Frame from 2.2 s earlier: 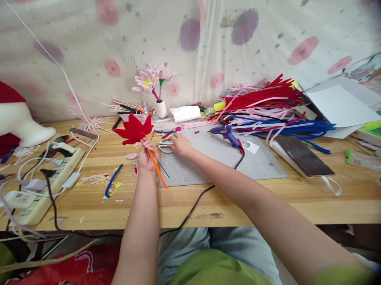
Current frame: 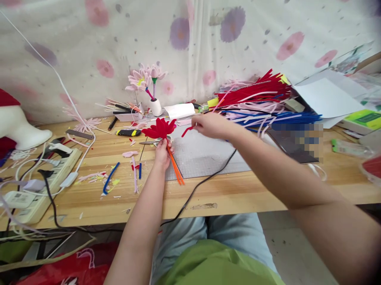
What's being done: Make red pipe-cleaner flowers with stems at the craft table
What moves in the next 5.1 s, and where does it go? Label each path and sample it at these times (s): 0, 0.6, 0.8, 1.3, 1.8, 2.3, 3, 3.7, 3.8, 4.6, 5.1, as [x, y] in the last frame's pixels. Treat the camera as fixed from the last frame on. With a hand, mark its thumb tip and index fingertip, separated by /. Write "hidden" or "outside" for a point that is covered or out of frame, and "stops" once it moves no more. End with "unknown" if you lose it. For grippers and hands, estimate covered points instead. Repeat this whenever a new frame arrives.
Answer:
red pipe-cleaner flower with orange stem: [162, 134] [169, 133] [170, 134] [172, 134] [172, 134] [174, 131] [176, 133] [166, 135] stops
long red pipe cleaner: [188, 130] [212, 148] [213, 148] [214, 147] [212, 148] [209, 147] [210, 151] [212, 154] [212, 153] stops
left hand: [168, 137]/[169, 141] [166, 137]/[171, 141] [168, 135]/[173, 142] [172, 140]/[175, 143] [171, 142]/[171, 142] [174, 142]/[173, 139] [177, 140]/[177, 143] stops
right hand: [195, 127]/[195, 127] [178, 142]/[179, 144] [180, 143]/[180, 145] [182, 141]/[183, 143] [182, 141]/[181, 144] [180, 140]/[176, 140] [180, 140]/[178, 140] [181, 142]/[181, 144] stops

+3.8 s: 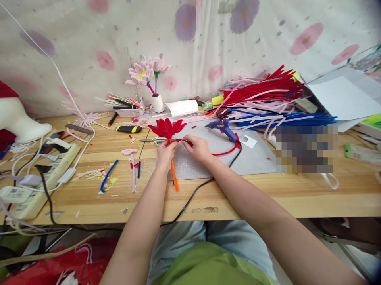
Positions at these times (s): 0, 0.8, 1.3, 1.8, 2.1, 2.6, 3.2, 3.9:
red pipe-cleaner flower with orange stem: [167, 134] [167, 134] [166, 135] [178, 134] [180, 134] [178, 134] [178, 132] [179, 131]
long red pipe cleaner: [215, 154] [213, 154] [212, 153] [215, 154] [216, 155] [217, 155] [215, 153] [213, 146]
left hand: [178, 142]/[176, 141] [179, 140]/[178, 143] [176, 140]/[175, 143] [175, 140]/[182, 142] [173, 136]/[183, 144] [176, 140]/[179, 145] [176, 141]/[177, 143] [179, 141]/[181, 138]

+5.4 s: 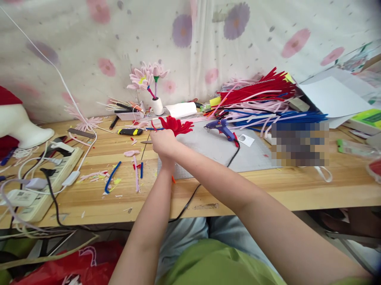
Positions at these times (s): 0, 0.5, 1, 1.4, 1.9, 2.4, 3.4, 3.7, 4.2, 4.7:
long red pipe cleaner: [153, 129] [154, 136] [154, 138] [153, 140] [135, 141] [146, 149] stops
blue hot glue gun: [221, 127] [221, 127] [221, 127] [221, 127] [221, 127] [221, 127] [213, 131] [200, 136] stops
left hand: [161, 134]/[169, 135] [175, 139]/[178, 142] unknown
right hand: [153, 141]/[151, 139] [174, 137]/[170, 135] [178, 139]/[179, 141] [179, 139]/[178, 141] [181, 140]/[179, 143] [182, 141]/[181, 143] [210, 138]/[210, 138] [194, 141]/[199, 145] stops

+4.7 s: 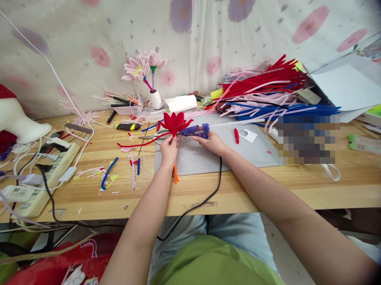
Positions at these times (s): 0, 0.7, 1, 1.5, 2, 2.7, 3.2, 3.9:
blue hot glue gun: [197, 131] [197, 132] [198, 131] [222, 121] [216, 123] [219, 124] stops
right hand: [192, 137]/[198, 140] [192, 138]/[196, 139] [194, 137]/[197, 139] [215, 127]/[218, 127] [215, 137]/[223, 137] [177, 131]/[179, 135] [177, 132]/[180, 138] [179, 134]/[179, 137]

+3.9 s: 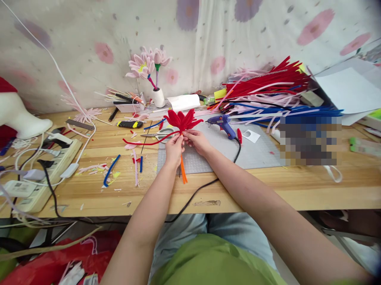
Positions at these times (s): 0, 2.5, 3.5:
red pipe-cleaner flower with orange stem: [182, 127] hidden [167, 123]
long red pipe cleaner: [150, 144] [151, 93] [205, 124]
right hand: [183, 133]/[182, 135] [157, 127]/[161, 134] [188, 128]/[188, 132]

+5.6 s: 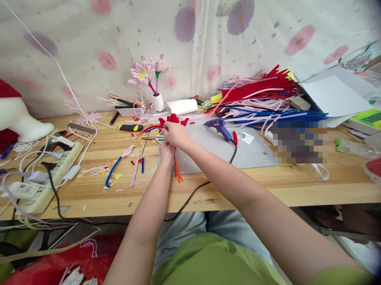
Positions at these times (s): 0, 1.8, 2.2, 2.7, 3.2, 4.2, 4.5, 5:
red pipe-cleaner flower with orange stem: [173, 123] hidden hidden [164, 129] [165, 124] [178, 125] [174, 127] hidden
long red pipe cleaner: [150, 130] [160, 129] [174, 125] [194, 119] [189, 121] [176, 136] [173, 139] [154, 139]
right hand: [162, 129]/[163, 132] [166, 140]/[164, 139] unknown

